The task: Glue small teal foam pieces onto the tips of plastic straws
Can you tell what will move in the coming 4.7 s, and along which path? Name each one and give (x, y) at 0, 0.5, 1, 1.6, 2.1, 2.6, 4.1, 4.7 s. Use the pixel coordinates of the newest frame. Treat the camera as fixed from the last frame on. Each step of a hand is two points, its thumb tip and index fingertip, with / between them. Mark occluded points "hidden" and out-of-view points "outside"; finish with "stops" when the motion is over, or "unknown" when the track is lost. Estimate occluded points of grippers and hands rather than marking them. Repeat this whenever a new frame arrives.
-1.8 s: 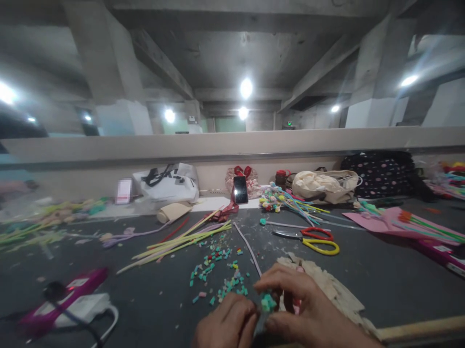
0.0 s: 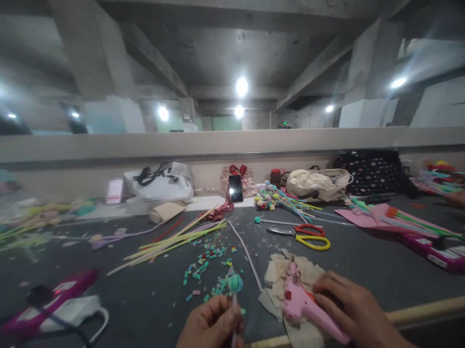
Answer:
lilac straw with teal foam tip: hidden (275, 288) (276, 287) (272, 275) (236, 293) (224, 317) (227, 313) (228, 311)
pink hot glue gun: (302, 301) (299, 298) (327, 263) (345, 247) (311, 273) (270, 304) (264, 306) (271, 302)
right hand: (321, 297)/(317, 301) (321, 320)/(310, 306) (342, 279)/(331, 271) (349, 267)/(343, 263) unknown

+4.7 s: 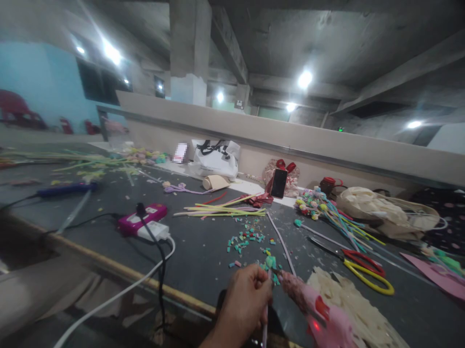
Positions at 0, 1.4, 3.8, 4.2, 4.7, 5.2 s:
lilac straw with teal foam tip: (267, 295) (265, 293) (298, 320) (304, 322) (301, 323) (305, 331)
pink hot glue gun: (322, 314) (328, 310) (338, 291) stops
small teal foam piece: hidden hidden (316, 327) (326, 329) (314, 324) hidden
left hand: (270, 280)/(270, 292) (270, 276)/(268, 288) (309, 314)/(300, 334) (316, 320)/(305, 345) (310, 327)/outside (316, 343)/outside
right hand: (298, 284)/(282, 282) (299, 288)/(294, 279) (327, 332)/(328, 347) (331, 326)/(332, 338) (327, 335)/(321, 339) unknown

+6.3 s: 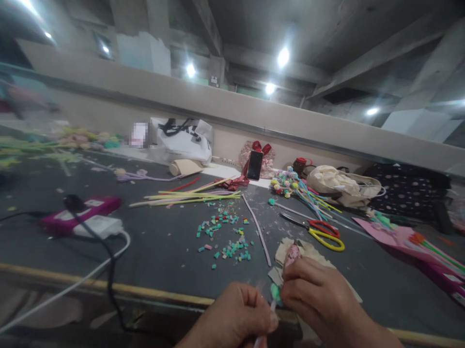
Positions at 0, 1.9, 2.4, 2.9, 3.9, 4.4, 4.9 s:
lilac straw with teal foam tip: (270, 313) (225, 259) (216, 270) (182, 273) (184, 243) (189, 241) (189, 240)
left hand: (278, 322)/(267, 331) (225, 247)/(232, 259) (218, 266)/(224, 282) (199, 252)/(195, 267) (191, 235)/(188, 248) (193, 235)/(192, 248) (194, 235)/(193, 249)

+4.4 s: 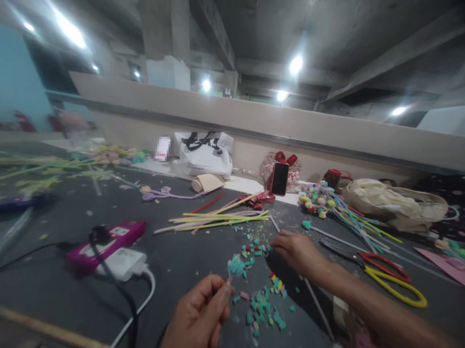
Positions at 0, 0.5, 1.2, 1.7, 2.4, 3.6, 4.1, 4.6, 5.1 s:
lilac straw with teal foam tip: (227, 290) (228, 289) (226, 292) (252, 285) (241, 312) (241, 316) (239, 319) (239, 313) (243, 318)
pink hot glue gun: (362, 332) (362, 332) (362, 332) (362, 332) (362, 332) (362, 332) (362, 332) (362, 332) outside
small teal foam piece: hidden hidden (281, 262) (278, 268) (261, 277) (263, 283) (260, 275) (258, 275) hidden
left hand: (232, 283)/(231, 299) (236, 285)/(231, 301) (234, 285)/(228, 301) (266, 269)/(261, 285) (261, 277)/(255, 291) (264, 284)/(258, 297) (262, 281)/(257, 294) (260, 277)/(254, 289) (262, 280)/(255, 293)
right hand: (279, 249)/(274, 253) (272, 249)/(272, 253) (287, 269)/(277, 266) (281, 273)/(272, 275) (271, 285)/(263, 286) (269, 288)/(268, 294) (261, 280)/(266, 287) (273, 266)/(277, 278) outside

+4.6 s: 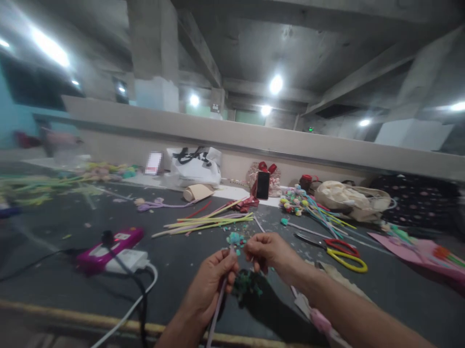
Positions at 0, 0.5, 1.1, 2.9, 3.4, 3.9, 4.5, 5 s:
lilac straw with teal foam tip: (225, 280) (228, 284) (295, 292) (274, 266) (258, 284) (258, 285) (262, 278) (262, 277)
pink hot glue gun: (320, 317) (333, 310) (345, 311) hidden hidden (337, 300) (325, 303) (317, 305)
left hand: (240, 255)/(236, 265) (242, 257)/(237, 268) (308, 262)/(304, 268) (280, 264)/(278, 276) (270, 266)/(267, 282) (270, 269)/(273, 288) (264, 280)/(266, 293) (262, 280)/(264, 294)
right hand: (248, 244)/(252, 254) (343, 312)/(343, 309) (356, 333)/(351, 326) unknown

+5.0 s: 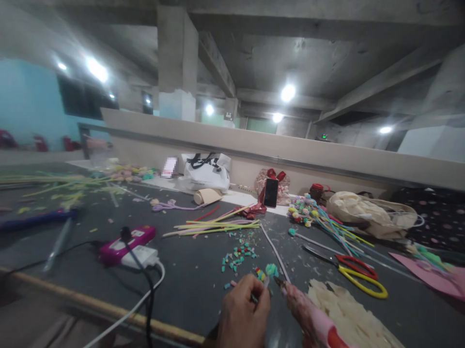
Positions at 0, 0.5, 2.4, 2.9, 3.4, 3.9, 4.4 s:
lilac straw with teal foam tip: (264, 288) (265, 288) (291, 313) (297, 323) (300, 333) (303, 339) (305, 342)
pink hot glue gun: (318, 323) (315, 324) (349, 319) stops
left hand: (264, 291)/(265, 306) (266, 291)/(266, 305) (300, 311)/(297, 333) (308, 327)/(298, 344) (295, 337)/outside (295, 341)/outside (296, 345)/outside

